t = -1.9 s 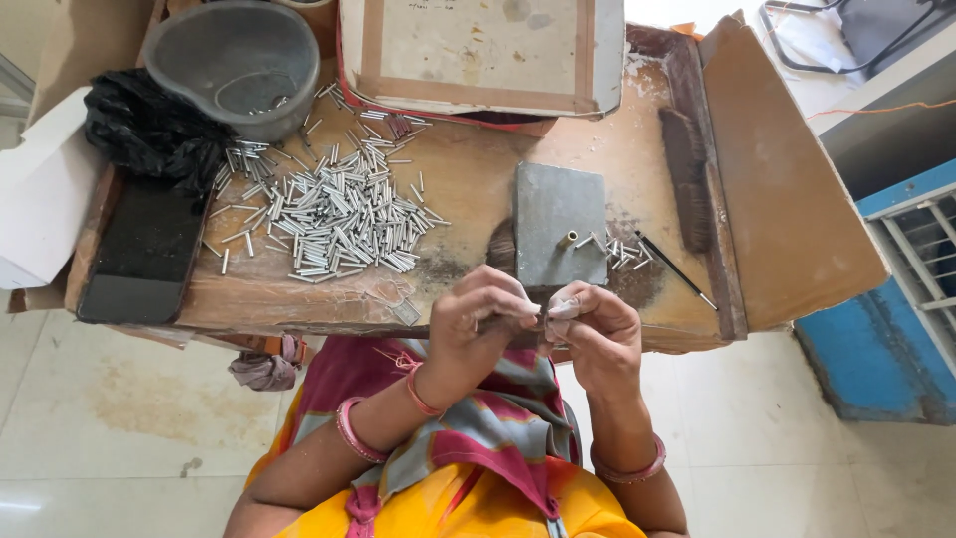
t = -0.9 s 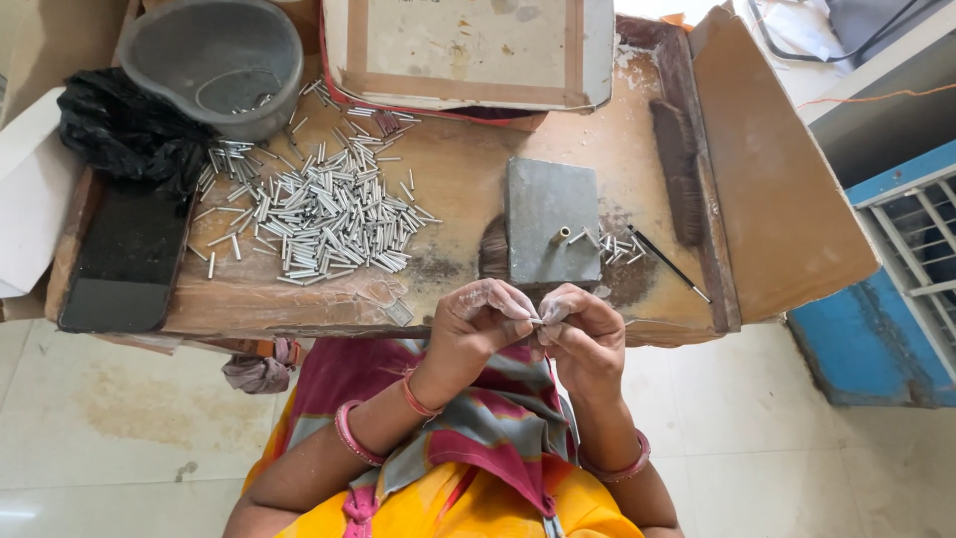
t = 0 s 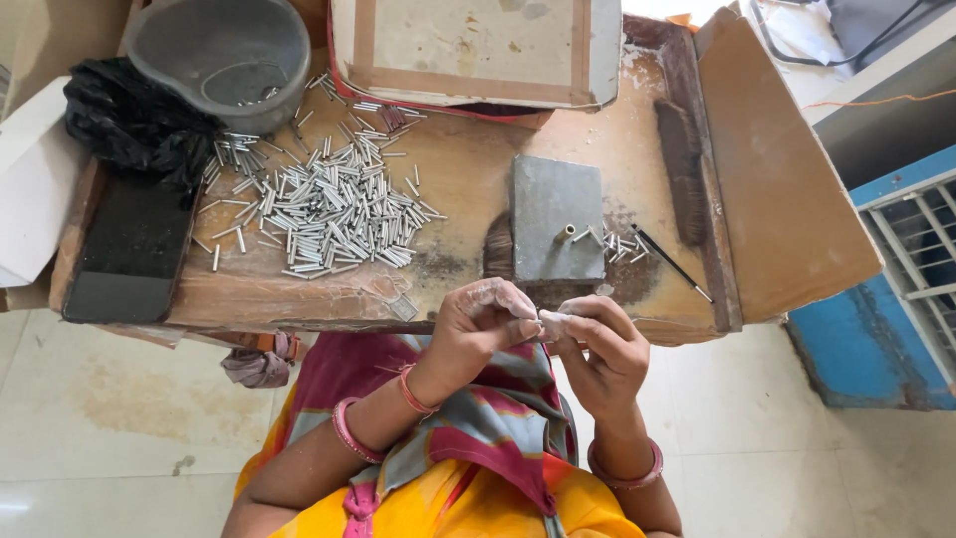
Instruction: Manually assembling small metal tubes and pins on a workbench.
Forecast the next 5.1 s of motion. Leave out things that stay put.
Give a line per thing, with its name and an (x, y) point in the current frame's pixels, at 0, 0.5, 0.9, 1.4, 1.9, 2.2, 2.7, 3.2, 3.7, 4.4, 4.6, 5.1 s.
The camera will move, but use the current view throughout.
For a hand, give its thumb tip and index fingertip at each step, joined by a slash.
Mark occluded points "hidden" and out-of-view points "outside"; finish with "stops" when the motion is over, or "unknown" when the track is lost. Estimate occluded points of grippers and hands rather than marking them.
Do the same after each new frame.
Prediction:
small silver metal tube: (539, 321) (543, 327) (550, 335) (542, 302) (620, 245) hidden hidden hidden hidden hidden hidden hidden
left hand: (532, 326)/(524, 321) (536, 330)/(525, 328) (542, 335)/(530, 342) (540, 313)/(530, 315) (498, 242)/(496, 233) (494, 185)/(501, 191) (477, 251)/(481, 234) (497, 281)/(503, 244) (514, 300)/(506, 304) (439, 245)/(447, 228) (498, 279)/(501, 270) (522, 317)/(531, 296)
right hand: (553, 327)/(556, 311) (551, 333)/(563, 322) (555, 332)/(565, 326) (545, 318)/(554, 312) (609, 245)/(620, 233) (531, 246)/(530, 237) (496, 252)/(495, 241) (527, 274)/(523, 269) (522, 316)/(532, 296) (528, 310)/(527, 306) (532, 305)/(530, 303) (549, 307)/(544, 298)

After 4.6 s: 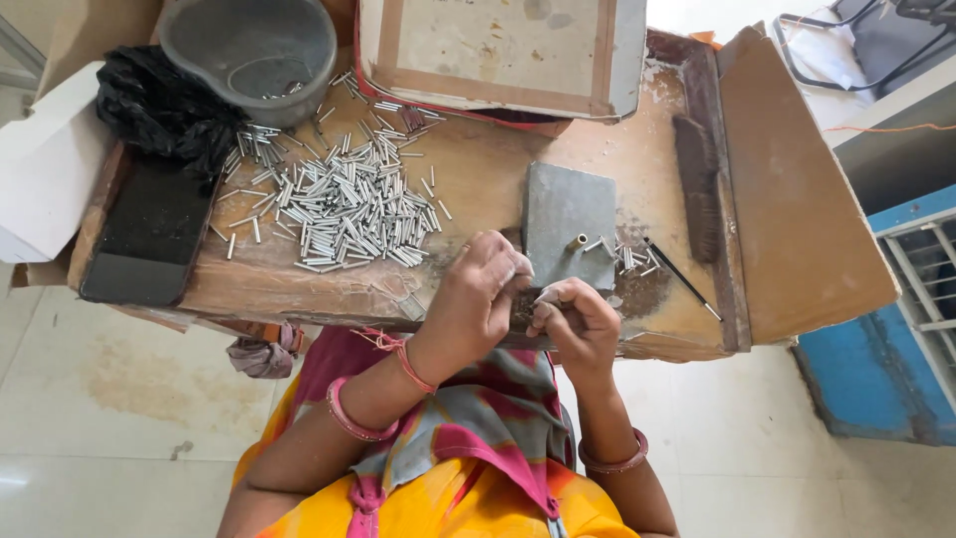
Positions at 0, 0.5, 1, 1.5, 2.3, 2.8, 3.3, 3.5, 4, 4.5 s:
small silver metal tube: hidden hidden (552, 317) (556, 331) (561, 333) (563, 335) (562, 339) (563, 340) (483, 276) (512, 302)
left hand: (514, 280)/(518, 271) (537, 319)/(547, 298) (543, 331)/(546, 323) (551, 339)/(540, 332) (555, 339)/(542, 332) (555, 339)/(546, 334) (555, 339)/(550, 339) (552, 340)/(550, 341) (481, 286)/(468, 281) (504, 303)/(495, 302)
right hand: (545, 308)/(544, 305) (563, 311)/(559, 302) (581, 334)/(579, 326) (570, 336)/(573, 328) (576, 339)/(577, 325) (572, 343)/(582, 327) (572, 345)/(576, 335) (566, 345)/(572, 331) (525, 290)/(526, 279) (520, 306)/(528, 294)

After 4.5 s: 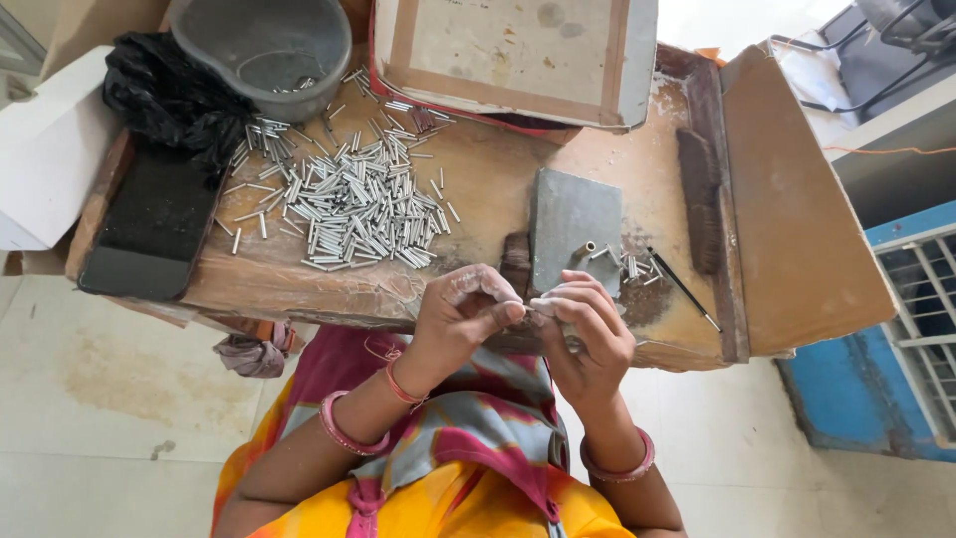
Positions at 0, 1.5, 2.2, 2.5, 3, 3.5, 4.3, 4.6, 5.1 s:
left hand: (519, 308)/(509, 307) (510, 201)/(531, 201) (501, 273)/(505, 262) (498, 290)/(500, 270) (519, 334)/(539, 301) (533, 322)/(527, 326) (472, 264)/(489, 243) (538, 308)/(551, 300) (551, 344)/(566, 313)
right hand: (536, 312)/(545, 301) (508, 293)/(509, 277) (514, 289)/(515, 274) (517, 291)/(517, 274) (547, 326)/(543, 317) (544, 340)/(555, 327) (540, 322)/(544, 316) (567, 314)/(562, 313) (574, 327)/(563, 318)

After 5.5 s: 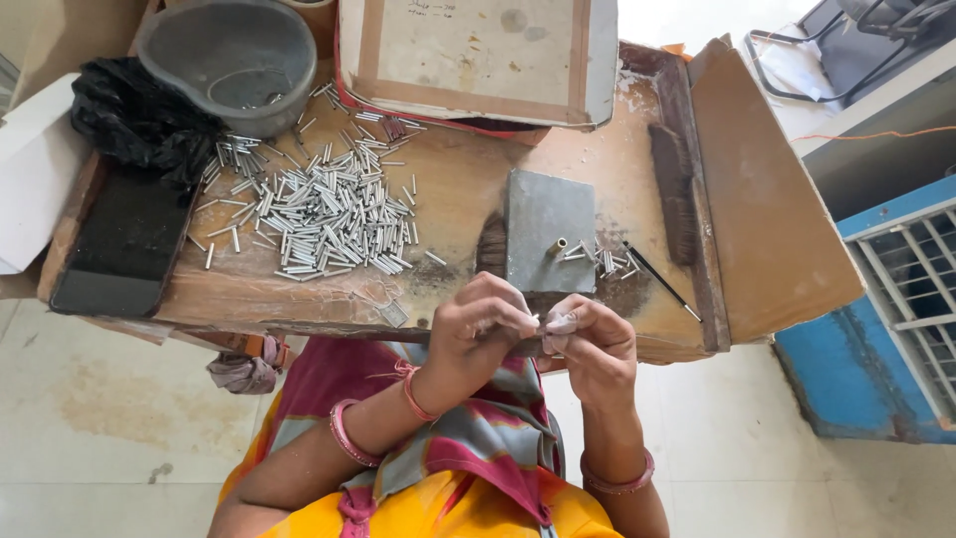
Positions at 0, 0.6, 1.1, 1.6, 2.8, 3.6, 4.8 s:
small silver metal tube: (535, 320) (544, 335) (544, 329) (541, 331) (548, 343) (607, 279) hidden
left hand: (525, 331)/(528, 327) (537, 340)/(527, 335) (538, 338)/(529, 332) (534, 334)/(524, 329) (546, 340)/(531, 343) (537, 316)/(496, 234) (483, 290)/(483, 279)
right hand: (561, 336)/(561, 326) (566, 337)/(562, 328) (559, 340)/(561, 332) (557, 342)/(559, 316) (549, 344)/(559, 340) (588, 272)/(599, 259) (516, 286)/(519, 278)

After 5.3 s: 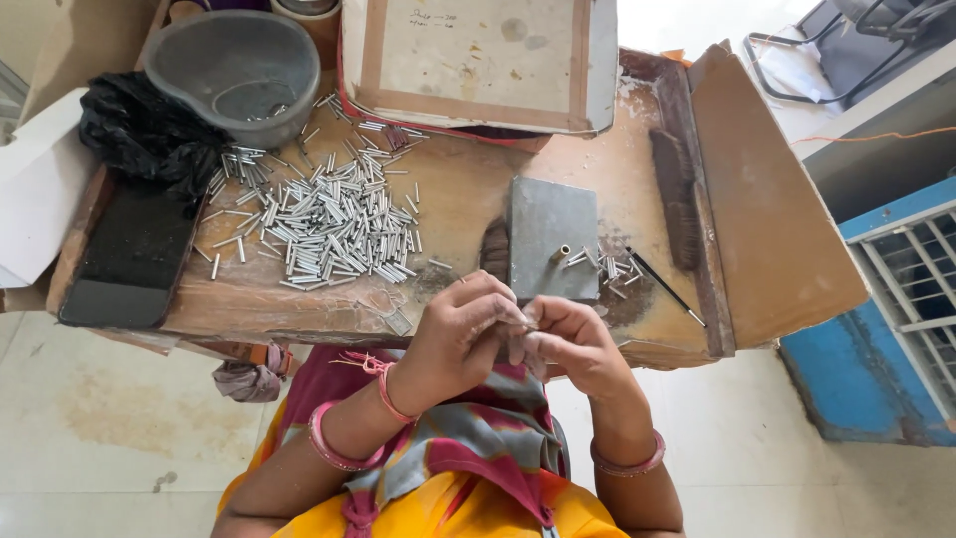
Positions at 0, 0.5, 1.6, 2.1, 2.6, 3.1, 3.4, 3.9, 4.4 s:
small silver metal tube: (439, 265) (439, 265) hidden (547, 340) (548, 345) (543, 346) (540, 335) (544, 344) (549, 356)
left hand: (504, 322)/(513, 319) (522, 327)/(516, 330) (526, 335)/(535, 318) (525, 365)/(542, 344) (533, 354)/(526, 345) (533, 353)/(524, 346) (533, 347)/(525, 341) (540, 351)/(530, 347) (545, 360)/(532, 356)
right hand: (531, 340)/(520, 327) (536, 336)/(542, 328) (555, 322)/(547, 325) (557, 361)/(558, 344) (571, 352)/(567, 345) (559, 349)/(558, 340) (553, 349)/(557, 337) (560, 354)/(566, 337) (555, 357)/(566, 349)

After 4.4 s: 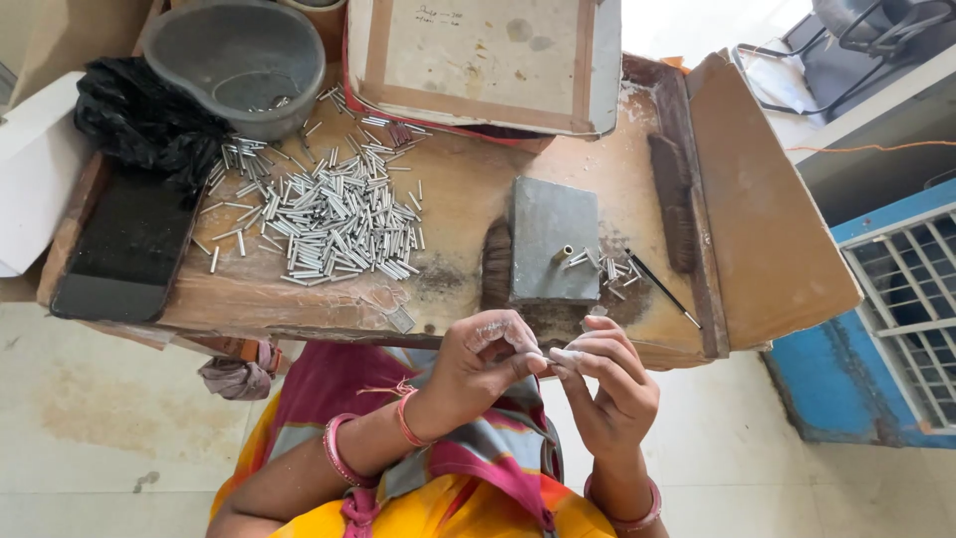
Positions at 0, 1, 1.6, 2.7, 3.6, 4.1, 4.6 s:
small silver metal tube: (547, 360) (547, 366) (549, 374) (543, 380) hidden hidden hidden
left hand: (540, 363)/(528, 359) (543, 368)/(526, 361) (545, 368)/(525, 374) (543, 377)/(526, 376) (540, 351)/(526, 312) (483, 314)/(482, 255) (475, 300)/(482, 274)
right hand: (551, 361)/(562, 353) (553, 368)/(565, 364) (548, 374)/(562, 369) (549, 379)/(557, 370) (560, 324)/(562, 316) (542, 294)/(542, 287) (494, 293)/(494, 282)

